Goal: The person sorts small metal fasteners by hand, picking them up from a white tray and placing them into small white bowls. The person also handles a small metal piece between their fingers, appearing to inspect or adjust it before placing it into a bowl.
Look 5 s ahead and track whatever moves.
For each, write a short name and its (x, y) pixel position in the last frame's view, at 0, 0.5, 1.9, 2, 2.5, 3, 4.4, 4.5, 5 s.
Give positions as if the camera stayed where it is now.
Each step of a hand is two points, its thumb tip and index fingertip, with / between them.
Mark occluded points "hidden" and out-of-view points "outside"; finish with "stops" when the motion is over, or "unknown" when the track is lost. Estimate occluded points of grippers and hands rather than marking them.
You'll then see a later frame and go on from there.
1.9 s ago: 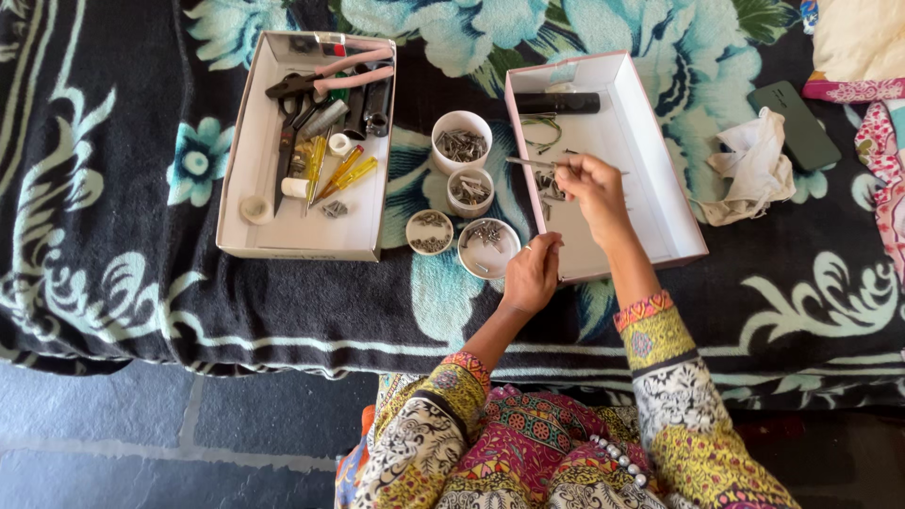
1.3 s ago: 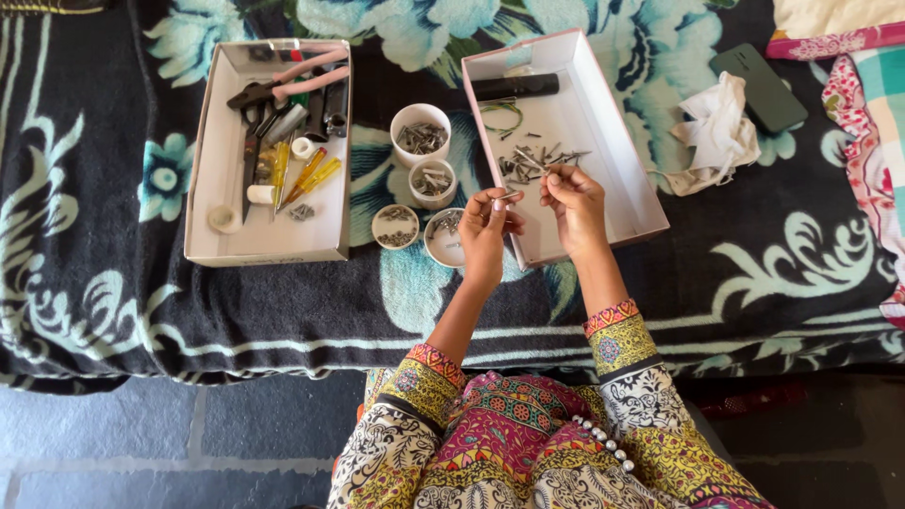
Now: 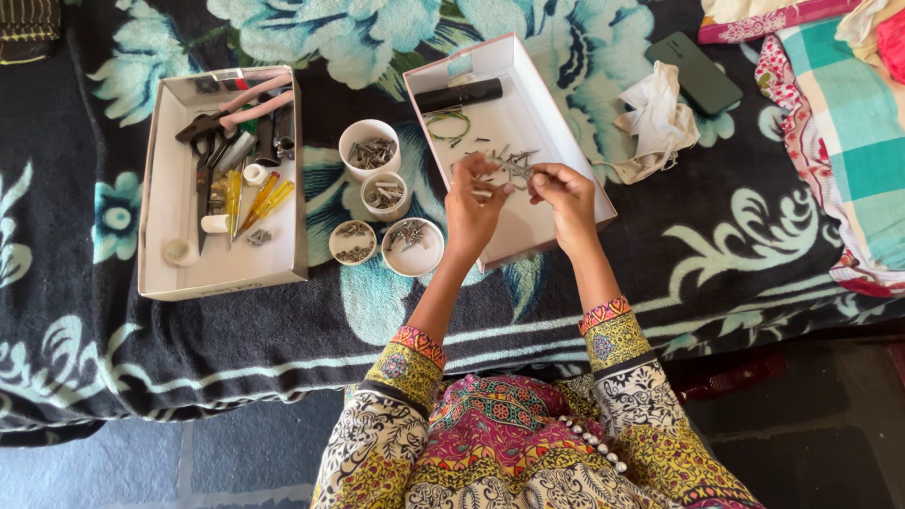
long metal bolt: (518, 168) (487, 191) (545, 174) (544, 174) (391, 134) hidden hidden hidden hidden
left hand: (510, 186)/(486, 160) (485, 197)/(485, 187) (358, 228)/(348, 220) (351, 238)/(341, 230) (368, 236)/(354, 226) (355, 235)/(343, 227) (321, 254)/(322, 239) stops
right hand: (535, 177)/(531, 170) (499, 194)/(494, 186) (578, 159)/(569, 162) (578, 152)/(567, 156) (386, 105)/(388, 109) (359, 133)/(358, 128) (410, 204)/(397, 204) (409, 213)/(397, 210) (400, 210)/(396, 208)

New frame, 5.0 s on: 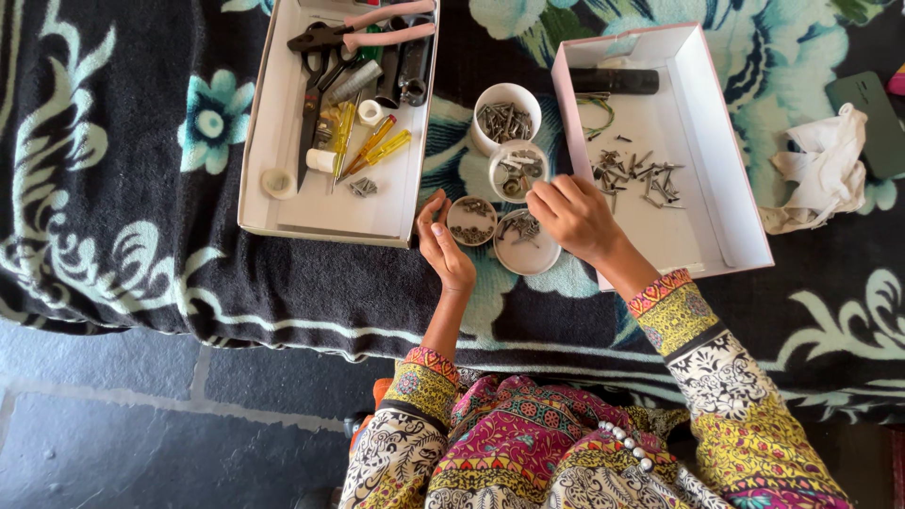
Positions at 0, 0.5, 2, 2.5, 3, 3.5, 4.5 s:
right hand: (535, 199)/(534, 196) (531, 200)/(532, 194) (538, 142)/(527, 130) (534, 141)/(525, 132) (527, 148)/(522, 143) (531, 123)/(509, 119) (548, 124)/(511, 114)

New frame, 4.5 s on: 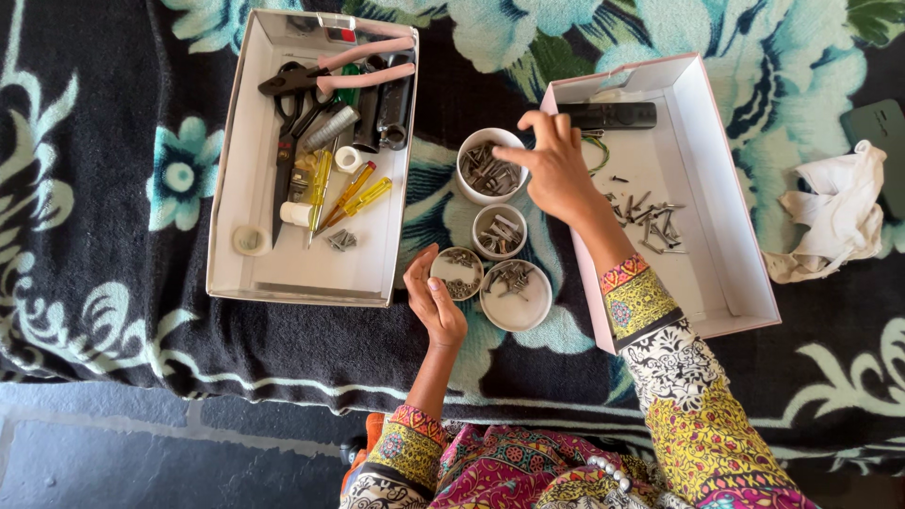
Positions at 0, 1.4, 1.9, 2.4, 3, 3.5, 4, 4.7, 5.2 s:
right hand: (540, 169)/(499, 159) (512, 178)/(501, 173) (510, 177)/(499, 175) (502, 180)/(499, 177) (511, 175)/(501, 173) (510, 167)/(494, 167) (506, 154)/(508, 156) (519, 161)/(519, 158) (505, 174)/(502, 167)

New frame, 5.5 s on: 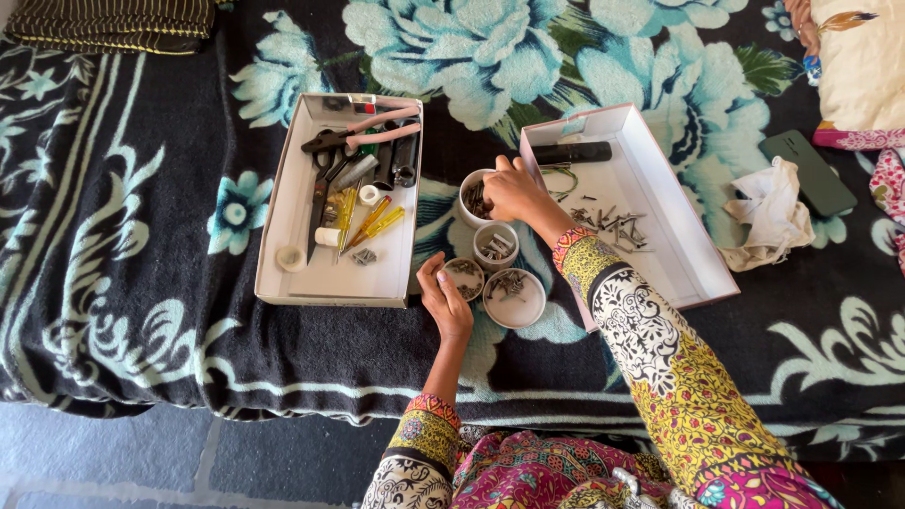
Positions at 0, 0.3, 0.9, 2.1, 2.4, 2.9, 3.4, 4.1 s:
short metal bolt with nut: hidden hidden hidden (511, 190) (537, 205) (578, 247) (580, 247) (590, 249)
left hand: (441, 271)/(440, 256) (438, 272)/(437, 257) (437, 269)/(438, 255) (440, 267)/(439, 254) (451, 266)/(441, 257) (573, 255)/(568, 236) (576, 252)/(569, 241) (580, 248)/(568, 253)
right hand: (500, 213)/(496, 208) (499, 212)/(498, 209) (494, 210)/(498, 206) (523, 190)/(515, 186) (549, 209)/(546, 199) (592, 242)/(602, 236) (593, 250)/(595, 238) (601, 246)/(603, 240)

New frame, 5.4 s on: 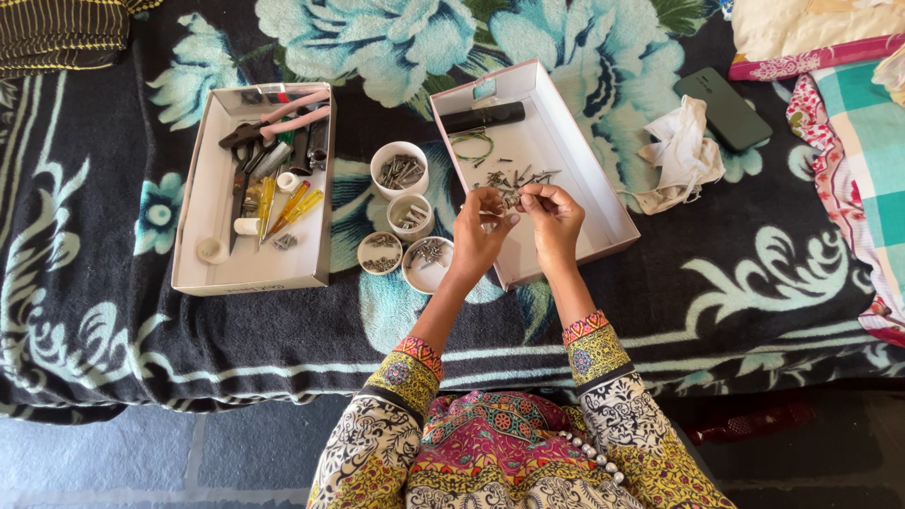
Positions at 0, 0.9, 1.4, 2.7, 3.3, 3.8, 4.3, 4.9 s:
left hand: (513, 211)/(497, 199) (521, 204)/(512, 193) (520, 208)/(511, 199) (523, 205)/(510, 198) (525, 208)/(515, 193) (522, 205)/(519, 194) (521, 205)/(515, 196) (512, 193)/(516, 210)

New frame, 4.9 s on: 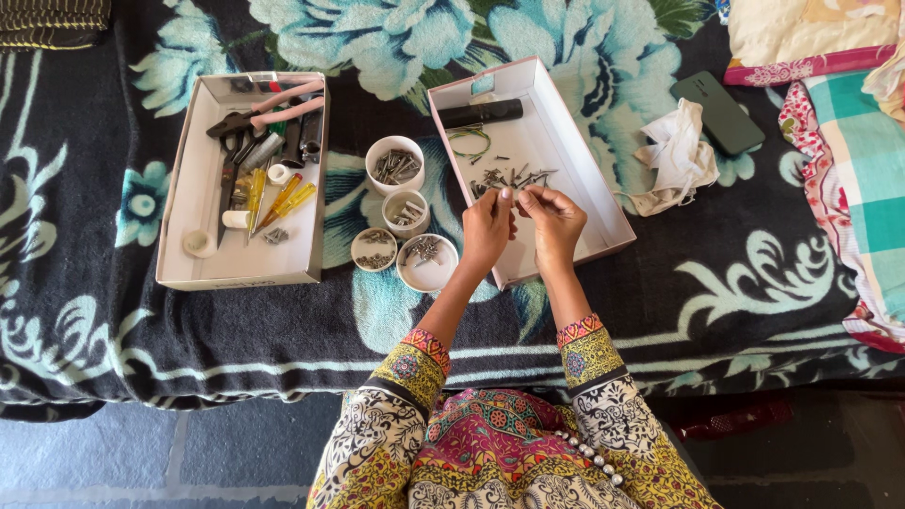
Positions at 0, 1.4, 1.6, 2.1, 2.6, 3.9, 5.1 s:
left hand: (509, 190)/(512, 207) (520, 203)/(516, 193) (516, 195)/(516, 202) (519, 198)/(517, 198) (519, 198)/(519, 201) (515, 196)/(515, 195) (523, 202)/(518, 195)

